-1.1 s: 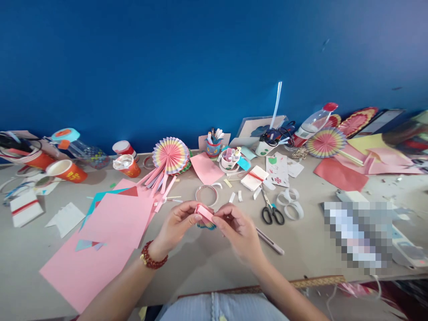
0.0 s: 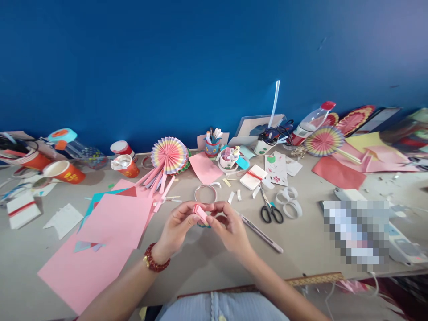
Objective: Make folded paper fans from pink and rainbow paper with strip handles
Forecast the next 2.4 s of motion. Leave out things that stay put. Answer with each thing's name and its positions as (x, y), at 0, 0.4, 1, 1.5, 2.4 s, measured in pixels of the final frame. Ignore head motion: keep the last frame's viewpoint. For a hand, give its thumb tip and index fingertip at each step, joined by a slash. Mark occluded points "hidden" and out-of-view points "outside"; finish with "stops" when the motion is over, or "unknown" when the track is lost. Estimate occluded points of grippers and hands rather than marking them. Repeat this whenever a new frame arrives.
folded rainbow paper fan: (202, 217) (200, 216) (193, 215) (198, 210) (190, 209)
pink paper handle strip: (204, 218) (204, 219) (203, 231) (208, 229) (199, 223)
left hand: (200, 214)/(204, 208) (197, 213)/(206, 207) (191, 209)/(199, 208) (195, 208)/(190, 186) (187, 201)/(190, 201)
right hand: (208, 216)/(209, 212) (208, 218)/(202, 212) (201, 229)/(200, 208) (207, 224)/(204, 209) (199, 226)/(194, 206)

